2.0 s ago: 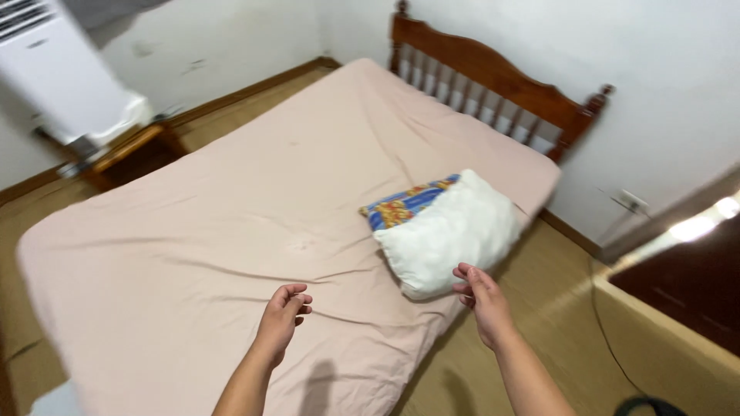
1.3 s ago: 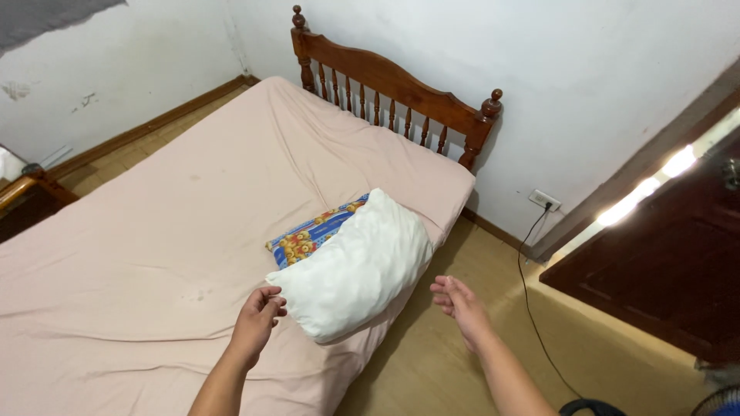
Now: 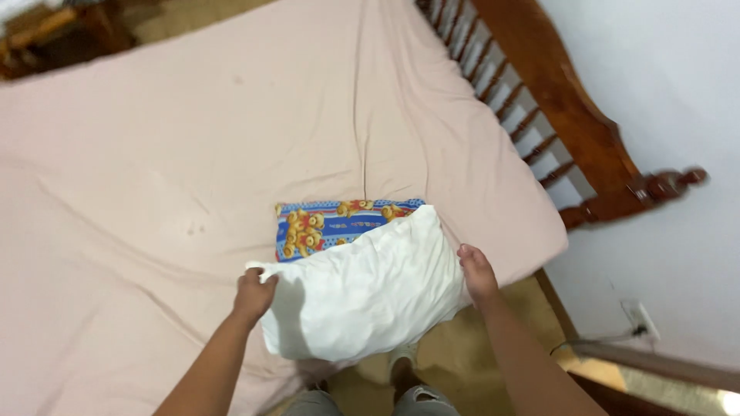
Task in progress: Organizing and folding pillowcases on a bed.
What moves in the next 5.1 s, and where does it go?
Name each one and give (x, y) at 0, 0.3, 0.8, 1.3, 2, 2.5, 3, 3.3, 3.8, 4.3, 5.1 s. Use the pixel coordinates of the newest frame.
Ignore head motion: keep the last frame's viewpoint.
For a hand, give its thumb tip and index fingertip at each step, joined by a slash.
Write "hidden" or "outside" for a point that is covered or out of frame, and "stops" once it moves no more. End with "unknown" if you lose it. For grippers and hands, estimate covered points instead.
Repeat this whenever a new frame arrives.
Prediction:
white pillow: (363, 289) (360, 284) (367, 285) (367, 273) (287, 297) (243, 344) outside outside outside outside hidden
left hand: (277, 272)/(262, 269) (290, 289)/(260, 295) (302, 280)/(283, 283) (282, 302)/(274, 294) outside/(64, 383) outside outside outside outside unknown
right hand: (465, 248)/(458, 247) (437, 245)/(453, 244) (408, 265)/(430, 258) (428, 253)/(438, 256) (437, 207)/(421, 209) (383, 216)/(325, 229) (216, 372)/(188, 392) outside outside outside unknown

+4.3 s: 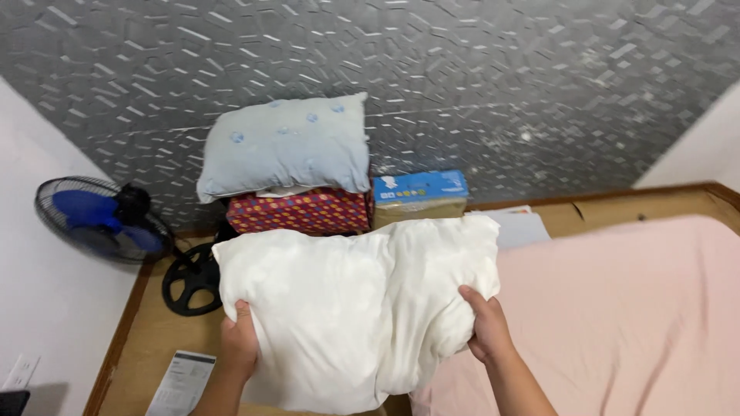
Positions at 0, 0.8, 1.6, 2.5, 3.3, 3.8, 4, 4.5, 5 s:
white pillow: (358, 309) (327, 236) (307, 174) (308, 153) (342, 125) stops
left hand: (241, 299)/(258, 304) (185, 196)/(212, 202) (235, 126)/(215, 108) (248, 120)/(245, 100) (318, 228)/(326, 227) (337, 374)/(344, 383) outside outside outside
right hand: (464, 288)/(458, 281) (383, 155)/(381, 156) (302, 127)/(318, 105) (348, 156)/(355, 155) (367, 344)/(369, 343) outside outside outside outside

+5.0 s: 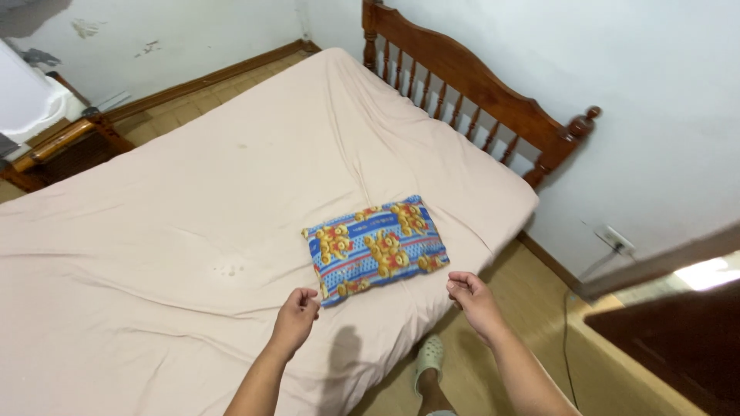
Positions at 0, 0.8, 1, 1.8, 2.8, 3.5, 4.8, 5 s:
blue teddy bear print pillow: (377, 250) (377, 250) (372, 230) (378, 224) (346, 213) (260, 381) outside outside
left hand: (315, 301)/(316, 295) (341, 267)/(334, 269) (332, 270)/(320, 276) (342, 230)/(344, 237) (281, 280)/(288, 268) outside outside unknown
right hand: (449, 283)/(448, 277) (424, 217)/(424, 223) (418, 218)/(421, 225) (408, 214)/(409, 217) (399, 188)/(386, 180) (296, 286)/(278, 283) outside outside

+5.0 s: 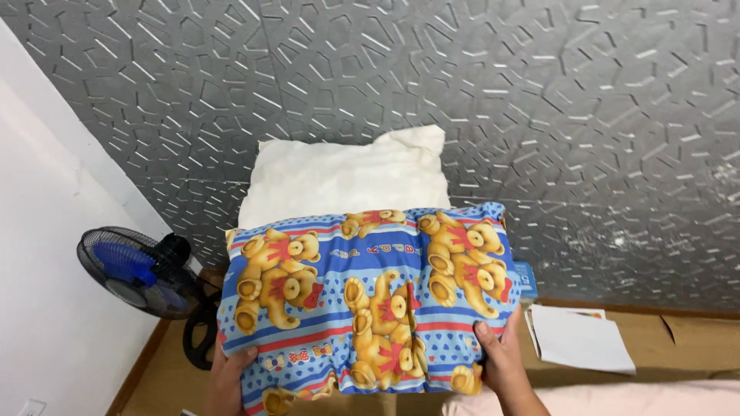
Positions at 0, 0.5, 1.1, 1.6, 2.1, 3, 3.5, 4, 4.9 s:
blue teddy bear print pillow: (370, 304) (314, 172) (318, 156) (278, 150) (278, 150) hidden hidden hidden hidden
left hand: (251, 346)/(241, 319) (214, 188)/(220, 169) (281, 195)/(267, 162) (339, 241)/(347, 221) (387, 342)/(402, 331) outside outside unknown
right hand: (482, 323)/(499, 288) (396, 178)/(437, 153) (386, 196)/(418, 180) (433, 293)/(449, 291) outside unknown

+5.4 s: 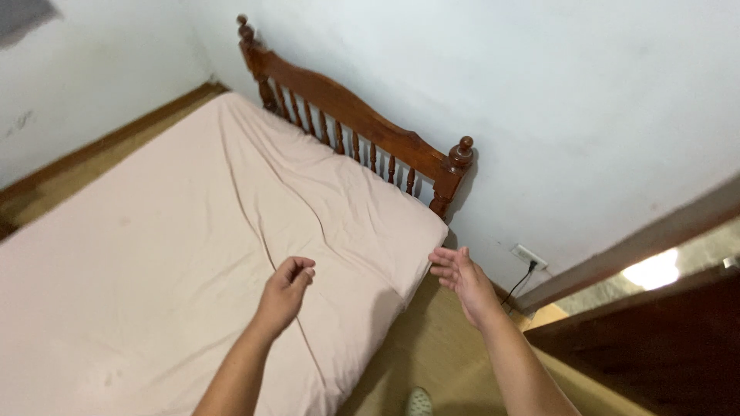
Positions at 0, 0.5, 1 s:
left hand: (311, 270)/(314, 267) (316, 250)/(315, 249) (335, 211)/(336, 215)
right hand: (465, 247)/(435, 251) (424, 209)/(419, 216) (418, 206)/(420, 215)

